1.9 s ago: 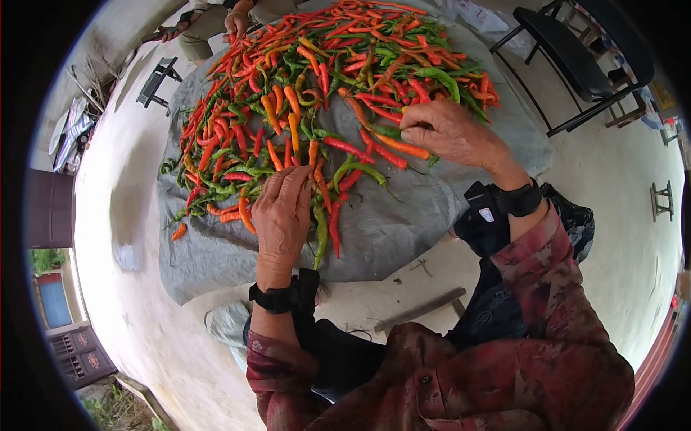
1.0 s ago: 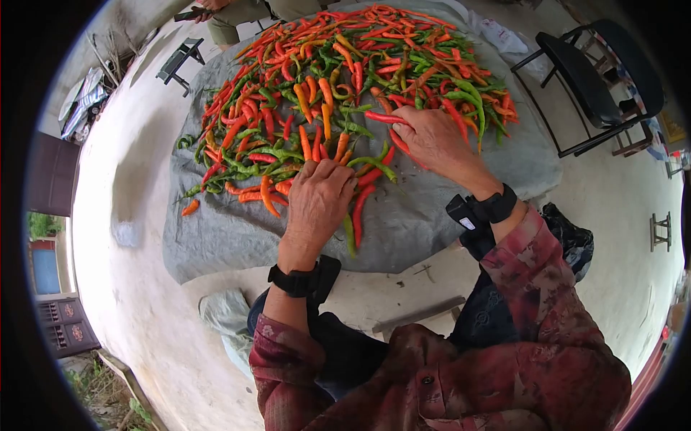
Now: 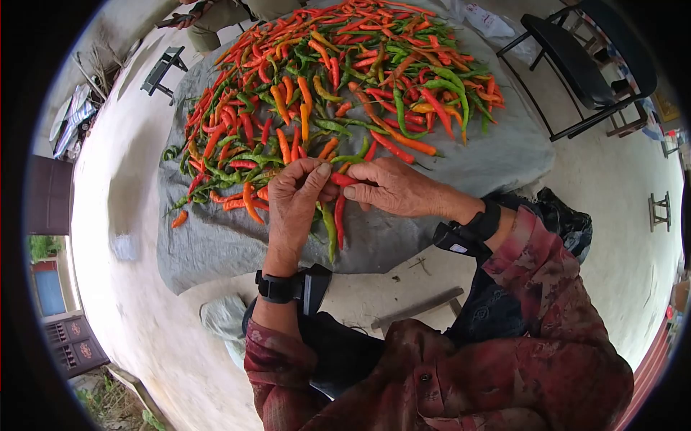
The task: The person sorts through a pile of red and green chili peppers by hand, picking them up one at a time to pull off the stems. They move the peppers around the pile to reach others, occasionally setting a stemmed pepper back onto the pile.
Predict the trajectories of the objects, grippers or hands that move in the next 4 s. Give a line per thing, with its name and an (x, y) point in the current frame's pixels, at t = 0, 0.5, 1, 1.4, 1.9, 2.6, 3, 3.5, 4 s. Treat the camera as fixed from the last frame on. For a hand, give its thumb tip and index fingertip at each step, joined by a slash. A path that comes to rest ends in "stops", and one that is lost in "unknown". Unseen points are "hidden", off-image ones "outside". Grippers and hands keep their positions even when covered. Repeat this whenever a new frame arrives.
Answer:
red chili pepper: (345, 180) (373, 93) hidden hidden hidden hidden hidden hidden hidden
small orange chili pepper: (343, 109) (343, 109) (343, 109) (335, 113) (316, 173) (391, 73) hidden hidden hidden
curved green chili pepper: (348, 158) (348, 158) (348, 158) (348, 158) (348, 158) (348, 158) (347, 159) (356, 97) (367, 82)
left hand: (322, 166)/(328, 165) (317, 173)/(314, 172) (317, 180)/(311, 177) (319, 177)/(315, 173) (301, 160)/(307, 159) (297, 172)/(295, 165) (327, 184)/(324, 176) (324, 186)/(316, 175) (336, 174)/(331, 172)
right hand: (345, 196)/(361, 198) (382, 110)/(385, 104) (358, 115)/(361, 113) (354, 127)/(356, 128) (327, 189)/(329, 174) (380, 81)/(370, 96) (360, 158)/(365, 140) (360, 128)/(371, 131) (362, 120)/(373, 125)

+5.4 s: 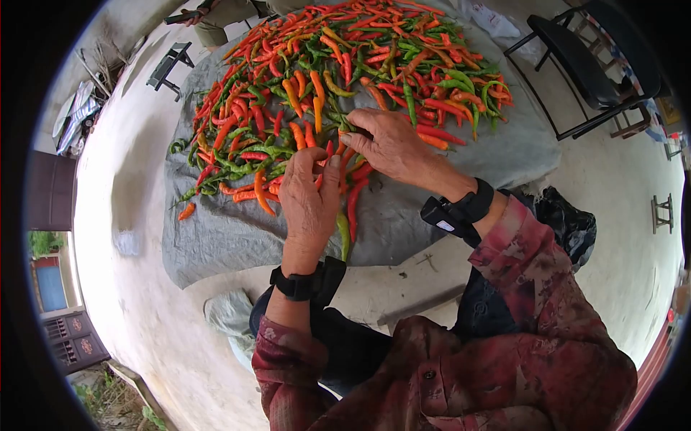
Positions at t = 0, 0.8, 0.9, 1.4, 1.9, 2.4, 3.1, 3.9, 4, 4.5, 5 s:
orange chili pepper: (339, 149) (351, 161) (350, 156) (295, 153) (361, 144) (440, 91) hidden hidden hidden hidden hidden
curved red chili pepper: (362, 171) (362, 171) (362, 171) (362, 171) (362, 171) (362, 171) (362, 169) (414, 114) hidden hidden hidden
green chili pepper: hidden hidden hidden (387, 150) (387, 150) (387, 150) (387, 150) (387, 150) (387, 150) (394, 141) (460, 84)
left hand: (334, 163)/(324, 155) (339, 158)/(331, 149) (330, 157)/(323, 152) (247, 152)/(253, 145) (289, 148)/(298, 146) (369, 179)/(363, 163) (363, 170)/(353, 160) (369, 172)/(371, 150) (367, 176)/(370, 152) (359, 168)/(352, 153) (344, 151)/(340, 144)
right hand: (341, 142)/(351, 130) (345, 176)/(354, 157) (344, 169)/(349, 150) (405, 98)/(411, 82) (364, 158)/(367, 141) (445, 101)/(450, 90) (382, 169)/(377, 161) (423, 127)/(419, 110) (403, 156)/(401, 146) (400, 148)/(404, 140) (459, 94)/(463, 86)

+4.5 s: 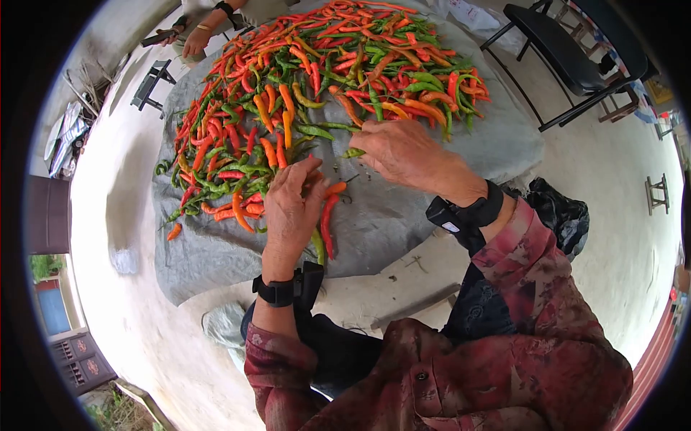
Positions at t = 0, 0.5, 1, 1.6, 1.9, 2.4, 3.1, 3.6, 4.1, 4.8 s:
green chili pepper: (355, 153) (421, 87) hidden hidden hidden hidden hidden hidden hidden hidden
slender orange chili pepper: hidden (326, 176) (317, 156) (347, 137) (351, 156) (416, 59) hidden hidden hidden hidden
thin red chili pepper: (302, 165) (302, 165) (316, 142) (317, 150) (365, 184) (365, 184) (356, 144) (408, 136) hidden hidden
stubby orange chili pepper: hidden hidden hidden hidden hidden hidden (351, 168) hidden hidden (287, 183)
left hand: (325, 182)/(317, 168) (308, 167)/(304, 161) (320, 166)/(315, 160) (334, 191)/(335, 180) (323, 168)/(317, 152) (357, 189)/(362, 176) (328, 173)/(326, 168) (363, 170)/(356, 166) (328, 151)/(326, 138) (251, 171)/(262, 166)
right hand: (365, 158)/(369, 150) (423, 96)/(427, 87) (362, 143)/(365, 136) (336, 147)/(338, 146) (340, 163)/(343, 156) (422, 75)/(428, 57) (365, 129)/(356, 127) (388, 118)/(398, 115) (379, 125)/(378, 111) (310, 195)/(303, 175)

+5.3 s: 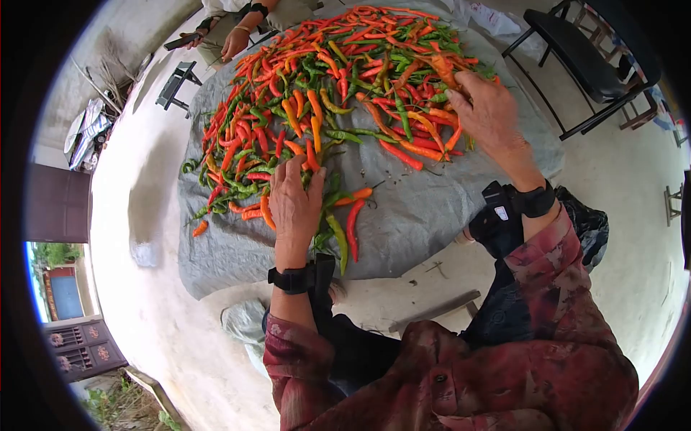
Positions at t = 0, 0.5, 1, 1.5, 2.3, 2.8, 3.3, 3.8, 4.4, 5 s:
plump orange-red chili pepper: (312, 156) (355, 153) (343, 182) (453, 62) hidden hidden hidden hidden hidden hidden
yellow-green chili pepper: hidden hidden hidden (361, 153) (344, 168) (353, 161) (476, 172) stops
tapered orange chili pepper: (295, 149) (295, 149) (295, 149) (336, 160) (342, 181) (345, 189) (355, 173) (427, 90) hidden hidden
left hand: (318, 172)/(301, 158) (347, 185)/(347, 169) (325, 191)/(326, 181) (352, 190)/(363, 172) (329, 180)/(324, 162) (314, 177)/(317, 175) (322, 161)/(331, 156) (356, 189)/(351, 179) (350, 185)/(344, 177) (340, 196)/(335, 188)
right hand: (448, 93)/(458, 84) (440, 104)/(443, 84) (357, 186)/(357, 173) (451, 82)/(464, 70) (352, 182)/(350, 164) (374, 167)/(369, 154) (392, 170)/(396, 154) (433, 109)/(443, 104) (474, 91)/(481, 74) (382, 96)/(378, 46)

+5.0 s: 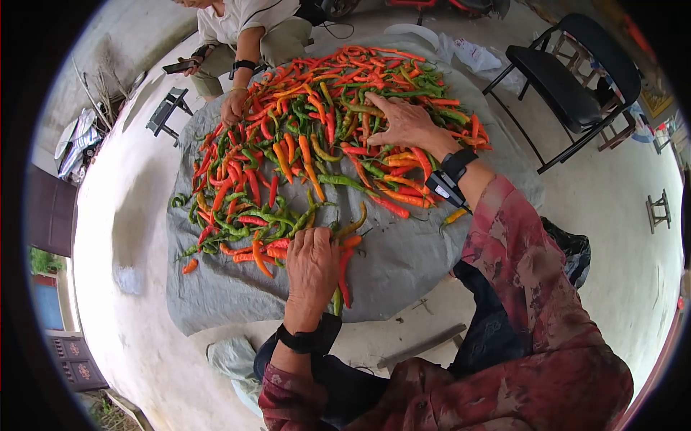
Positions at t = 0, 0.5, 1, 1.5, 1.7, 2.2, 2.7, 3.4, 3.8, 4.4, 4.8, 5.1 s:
olive-brown chili pepper: (354, 222) (354, 222) (354, 222) (341, 253) (354, 239) (413, 172) hidden hidden hidden hidden hidden hidden
light green chili pepper: (333, 292) (333, 292) (333, 292) (333, 292) (333, 292) (333, 292) (334, 242) (396, 193) (428, 168) stops
curled green chili pepper: hidden hidden hidden hidden hidden (337, 272) (337, 272) (320, 256) (336, 250) (369, 250) (443, 155) (443, 153)
long red chili pepper: (343, 276) (343, 276) (343, 276) (343, 276) (343, 276) (343, 276) (343, 276) (343, 276) (343, 276) (343, 276) (343, 276) (342, 262)
left hand: (332, 245)/(328, 238) (333, 248)/(329, 241) (320, 259)/(316, 251) (342, 273)/(339, 263) (321, 265)/(313, 249) (321, 251)/(316, 236) (313, 218)/(313, 213) (317, 276)/(310, 269) (353, 272)/(357, 265) (354, 257)/(350, 248) (356, 258)/(349, 240) (349, 254)/(344, 240)
right hand: (372, 145)/(369, 93) (416, 175)/(406, 147) (466, 166)/(468, 122) (365, 277)/(361, 261) (364, 254)/(371, 247) (413, 179)/(419, 158) (334, 259)/(345, 245) (394, 194)/(398, 174) (343, 252)/(348, 263) (368, 247)/(370, 246) (441, 167)/(444, 153) (389, 237)/(389, 227)

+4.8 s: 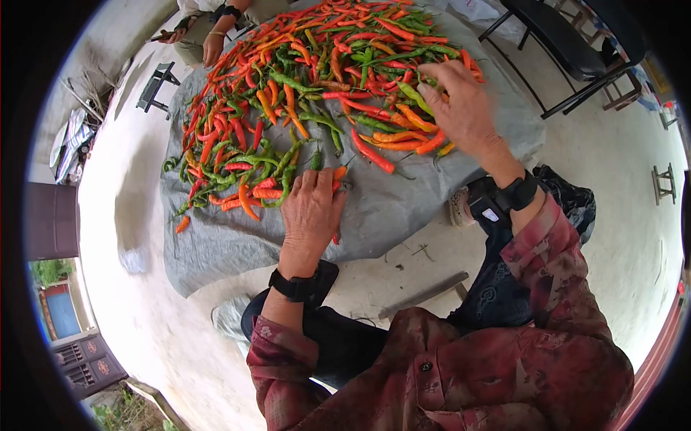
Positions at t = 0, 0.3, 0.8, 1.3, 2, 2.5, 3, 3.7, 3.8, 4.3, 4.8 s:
long red chili pepper: (336, 235) (327, 208) (314, 164) (320, 165) hidden hidden hidden hidden hidden hidden hidden
long orange chili pepper: (338, 175) (337, 177) (293, 148) (316, 197) (323, 179) (353, 174) (424, 81) (417, 86) stops
wrinkled green chili pepper: hidden hidden hidden hidden hidden (288, 157) (288, 157) (311, 143) (312, 153) (326, 148) (362, 113)
left hand: (340, 191)/(332, 171) (334, 187)/(328, 173) (299, 145)/(300, 153) (306, 178)/(303, 177) (297, 168)/(308, 169) (323, 167)/(337, 161) (275, 170)/(265, 153) (296, 166)/(289, 153) (305, 163)/(299, 151) (268, 150)/(271, 144) (265, 144)/(262, 140)
right hand: (422, 87)/(425, 73) (372, 163)/(372, 153) (313, 178)/(328, 167) (318, 173)/(322, 164) (391, 104)/(391, 86) (373, 176)/(383, 168) (431, 94)/(430, 70) (346, 148)/(333, 131) (338, 150)/(320, 131) (342, 151)/(345, 141) (366, 124)/(371, 108)

